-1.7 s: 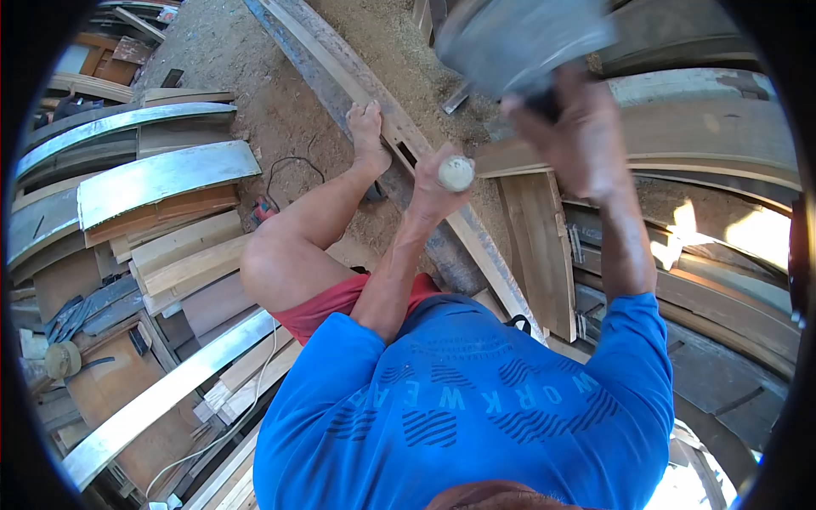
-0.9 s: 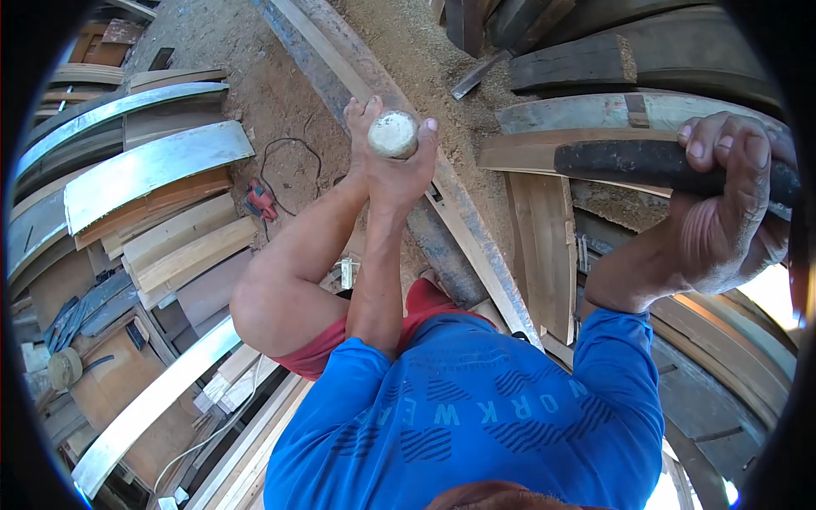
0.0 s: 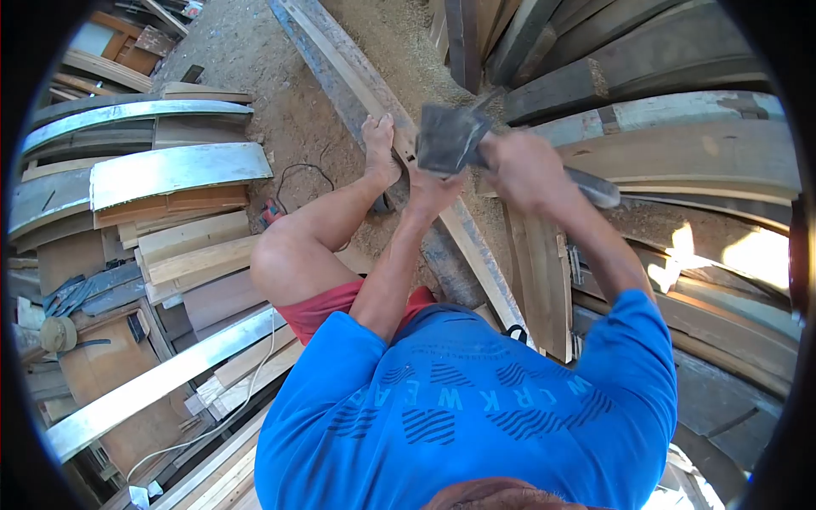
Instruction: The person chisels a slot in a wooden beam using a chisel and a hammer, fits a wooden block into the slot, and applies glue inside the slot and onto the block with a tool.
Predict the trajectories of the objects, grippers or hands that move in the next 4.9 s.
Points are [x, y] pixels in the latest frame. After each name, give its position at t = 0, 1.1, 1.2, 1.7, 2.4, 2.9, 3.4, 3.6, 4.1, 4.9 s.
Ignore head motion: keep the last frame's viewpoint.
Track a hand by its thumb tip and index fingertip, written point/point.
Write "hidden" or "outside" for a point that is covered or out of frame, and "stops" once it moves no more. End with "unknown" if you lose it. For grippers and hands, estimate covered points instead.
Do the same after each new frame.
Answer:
steel hammer with black handle: [491, 153] [505, 168] [509, 160] [635, 129] [532, 195] [558, 187] [529, 119] [525, 112] [456, 130] [570, 81]
chisel with pale-capped handle: [433, 177] [441, 178] [440, 170] [435, 176] [416, 137] [439, 176] [378, 143] [384, 142] [414, 173] [437, 165]
left hand: [465, 157]/[455, 159] [466, 159]/[454, 159] [464, 164]/[457, 165] [458, 165]/[456, 160] [439, 128]/[429, 120] [467, 167]/[459, 162] [402, 126]/[393, 126] [409, 125]/[400, 125] [438, 148]/[432, 148] [463, 152]/[456, 153]
right hand: [496, 167]/[496, 145] [497, 184]/[497, 168] [504, 181]/[507, 160] [582, 115]/[599, 123] [503, 202]/[514, 194] [530, 186]/[540, 185] [501, 124]/[512, 123] [500, 116]/[509, 107] [461, 139]/[459, 116] [496, 105]/[500, 89]

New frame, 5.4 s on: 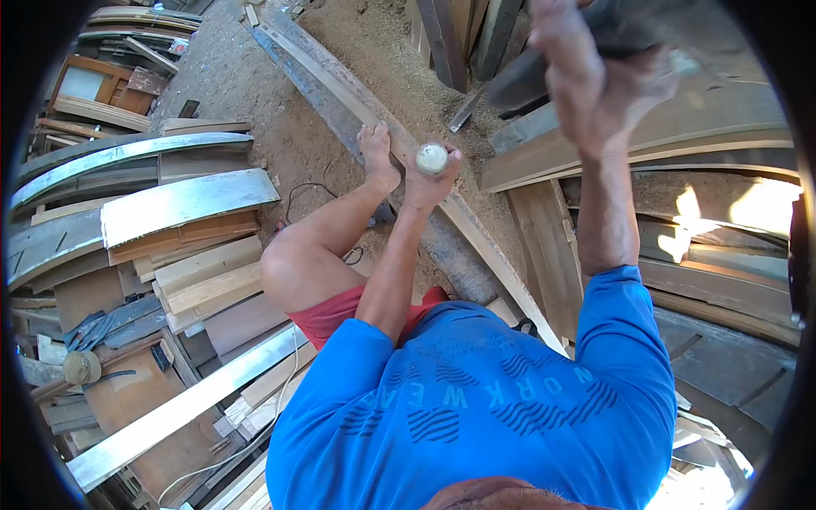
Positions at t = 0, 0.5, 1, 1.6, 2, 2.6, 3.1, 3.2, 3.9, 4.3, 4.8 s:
steel hammer with black handle: [618, 32] [530, 159] [572, 147] [547, 175] [548, 242] [550, 287] [536, 305] [531, 312] [397, 304] [400, 311] [431, 371]
chisel with pale-capped handle: [431, 161] [418, 148] [426, 160] [458, 224] [520, 237] [526, 291] [515, 316] [509, 328] [382, 359] [369, 349] [390, 359]
long pale wooden beam with slot: [421, 166] [421, 166] [421, 166] [421, 166] [421, 166] [431, 184] [431, 184] [432, 185] [424, 177] [425, 186] [419, 168]
left hand: [458, 154]/[451, 152] [447, 140]/[438, 136] [455, 146]/[450, 145] [488, 246]/[493, 236] [558, 282]/[565, 273] [466, 256]/[473, 215] [455, 255]/[472, 218] [451, 248]/[470, 213] [398, 152]/[406, 149] [395, 157]/[405, 153] [402, 162]/[407, 149]
right hand: [510, 30]/[523, 35] [500, 170]/[508, 154] [534, 145]/[542, 141] [517, 181]/[527, 171] [540, 237]/[533, 222] [536, 272]/[536, 266] [521, 309]/[529, 306] [516, 320]/[524, 315] [388, 317]/[396, 320] [390, 318]/[399, 320] [421, 361]/[425, 366]

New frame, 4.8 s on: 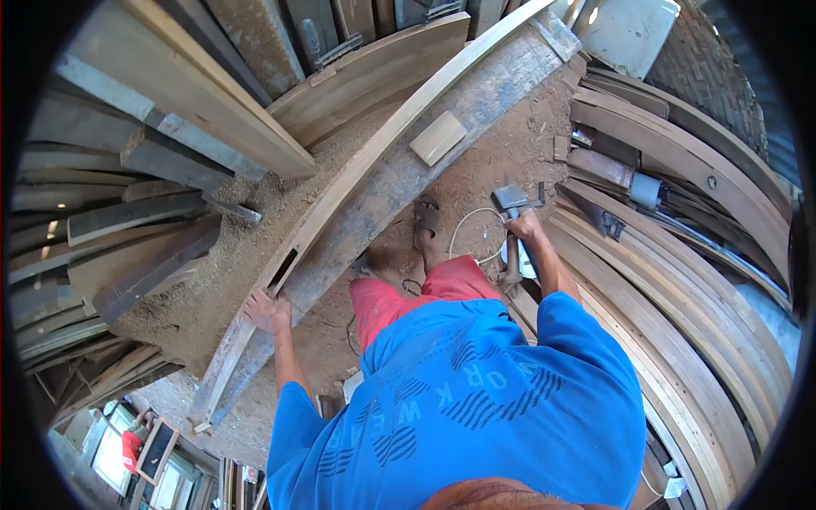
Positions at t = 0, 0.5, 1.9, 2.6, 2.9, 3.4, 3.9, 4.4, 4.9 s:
steel hammer with black handle: [515, 217] [550, 204] [492, 116] stops
chisel with pale-capped handle: [511, 252] [501, 176] stops
long pale wooden beam with slot: [287, 265] [285, 269] [289, 269] [329, 295] [307, 279] [272, 263] [272, 262] [266, 232] [270, 265]
small wooden block: [437, 138] [437, 138] [437, 138] [437, 138] [437, 138] [437, 138] [438, 141] [385, 167] [295, 159]
left hand: [279, 292]/[263, 292] [281, 295]/[262, 294] [283, 286]/[289, 295] [320, 308]/[347, 317] [303, 320]/[313, 316] [262, 303]/[246, 294] [267, 291]/[251, 282] [268, 252]/[251, 237] [277, 280]/[263, 267]
right hand: [506, 226]/[513, 219] [539, 185]/[541, 191] [356, 165]/[358, 155] [370, 186]/[382, 193] [374, 190]/[373, 188] [345, 204]/[347, 202] [422, 129]/[460, 120] [404, 152]/[388, 137] [320, 166]/[303, 141]

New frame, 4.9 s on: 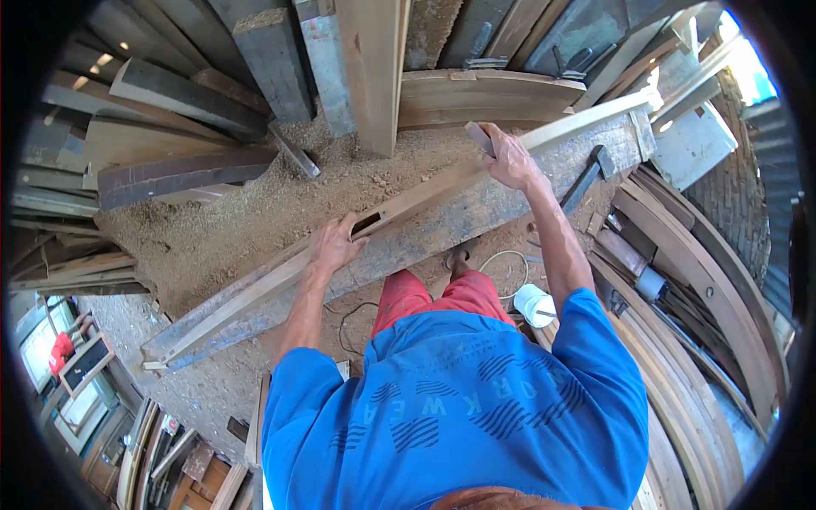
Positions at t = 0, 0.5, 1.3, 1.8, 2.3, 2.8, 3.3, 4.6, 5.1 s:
steel hammer with black handle: [587, 177] [587, 177] [587, 177] [587, 177] [587, 177] [587, 177] [587, 177] [590, 187] [540, 262]
long pale wooden beam with slot: [372, 222] [358, 230] [330, 251] [329, 255] [345, 245] [348, 245] [352, 240] [360, 263] [361, 267]
small wooden block: [482, 139] [420, 183] [307, 253] [308, 252] [329, 240] [333, 238] [337, 241] [355, 267] [356, 273]
left hand: [366, 241]/[353, 221] [343, 252]/[332, 227] [323, 264]/[307, 249] [324, 262]/[308, 248] [326, 251]/[316, 241] [327, 249]/[314, 239] [329, 253]/[317, 245] [339, 279]/[329, 270] [343, 281]/[333, 270]
right hand: [489, 156]/[483, 127] [425, 171]/[417, 157] [334, 241]/[315, 228] [337, 240]/[323, 232] [349, 200]/[364, 198] [373, 214]/[374, 215] [477, 175]/[472, 159] [568, 197]/[568, 200] [511, 279]/[517, 274]

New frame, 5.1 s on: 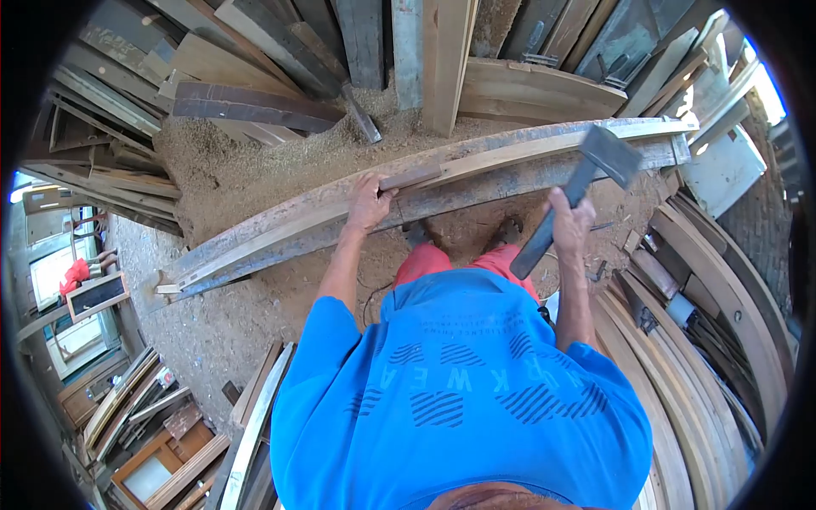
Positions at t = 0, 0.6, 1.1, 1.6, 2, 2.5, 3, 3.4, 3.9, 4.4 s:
steel hammer with black handle: [580, 181] [442, 191] [421, 197] [431, 197] [424, 196] [451, 188] [425, 198] [528, 200] [552, 178] [542, 169]
right hand: [554, 190]/[559, 190] [445, 216]/[458, 205] [429, 220]/[440, 205] [436, 220]/[448, 209] [431, 219]/[442, 209] [454, 215]/[466, 208] [434, 222]/[446, 212] [518, 195]/[515, 204] [549, 167]/[552, 187] [451, 176]/[450, 156]

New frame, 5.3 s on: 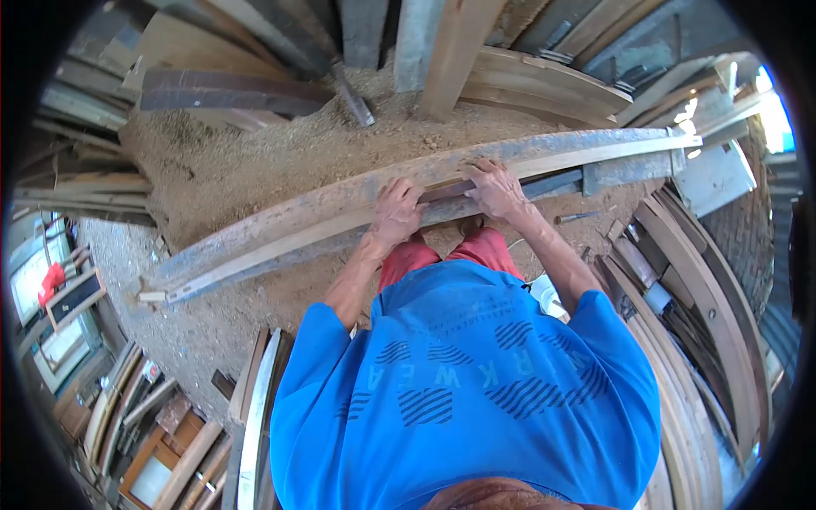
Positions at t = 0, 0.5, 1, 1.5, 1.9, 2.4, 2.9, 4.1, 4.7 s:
steel hammer with black handle: [556, 184] [549, 186] [570, 215] [514, 198] [495, 199] [500, 204] [498, 202] [521, 220] [500, 219]
long pale wooden beam with slot: [442, 189] [461, 187] [460, 185] [460, 187] [447, 191] [445, 190] [445, 189] [456, 181] [447, 184]
small wooden block: [444, 191] [459, 187] [457, 184] [459, 186] [449, 189] [446, 190] [447, 189] [452, 186] [444, 187]
left hand: [424, 207]/[421, 193] [449, 201]/[439, 184] [443, 200]/[437, 186] [445, 200]/[439, 185] [429, 208]/[432, 186] [423, 206]/[422, 190] [423, 205]/[424, 191] [432, 203]/[426, 189] [426, 202]/[416, 188]
right hand: [471, 191]/[474, 178] [558, 168]/[579, 182] [559, 211]/[566, 207] [512, 212]/[522, 210] [494, 213]/[506, 206] [493, 214]/[506, 208] [493, 218]/[505, 209] [506, 214]/[505, 216] [490, 230]/[493, 230]

